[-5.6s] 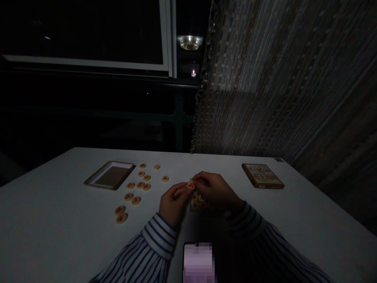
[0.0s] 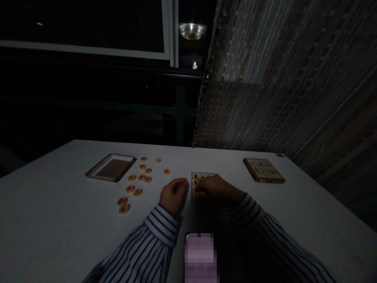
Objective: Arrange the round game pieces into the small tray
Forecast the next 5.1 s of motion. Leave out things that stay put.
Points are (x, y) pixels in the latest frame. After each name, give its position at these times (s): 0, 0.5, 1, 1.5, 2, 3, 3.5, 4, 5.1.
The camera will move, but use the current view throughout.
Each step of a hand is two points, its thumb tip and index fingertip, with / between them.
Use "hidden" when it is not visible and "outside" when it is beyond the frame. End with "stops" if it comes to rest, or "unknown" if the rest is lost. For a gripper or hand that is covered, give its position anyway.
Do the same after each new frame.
round wooden game piece with red character: (167, 171) (167, 171) (167, 171) (167, 171) (167, 171) (169, 170) (171, 169) (177, 171) (199, 180)
left hand: (187, 183)/(187, 181) (188, 183)/(187, 181) (188, 183)/(187, 181) (187, 182)/(186, 180) (180, 177)/(178, 175) (169, 173)/(167, 166) (172, 171)/(171, 165) (179, 174)/(178, 165) (200, 185)/(199, 175)
right hand: (199, 197)/(199, 196) (199, 197)/(200, 197) (198, 197)/(199, 197) (206, 181)/(204, 180) (209, 174)/(206, 175) (200, 176)/(196, 165) (199, 173)/(196, 160) (201, 164)/(198, 160) (204, 181)/(200, 178)

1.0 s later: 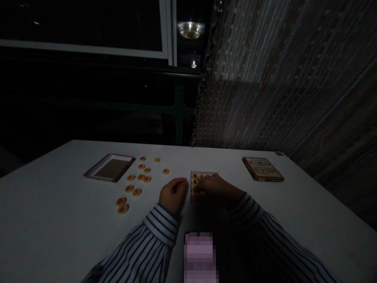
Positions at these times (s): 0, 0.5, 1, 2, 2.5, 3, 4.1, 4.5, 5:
round wooden game piece with red character: (166, 171) (166, 171) (166, 171) (168, 170) (170, 169) (177, 171) (198, 179) stops
left hand: (187, 183)/(187, 181) (187, 182)/(185, 180) (179, 177)/(177, 174) (169, 172)/(167, 166) (172, 171)/(170, 165) (179, 174)/(177, 165) (199, 184)/(198, 174) (199, 185)/(197, 175) (195, 179)/(196, 178)
right hand: (198, 197)/(198, 196) (205, 180)/(203, 179) (208, 173)/(206, 174) (199, 175)/(195, 165) (198, 172)/(195, 159) (200, 164)/(197, 159) (203, 180)/(200, 178) (203, 180)/(200, 178) (202, 181)/(197, 180)

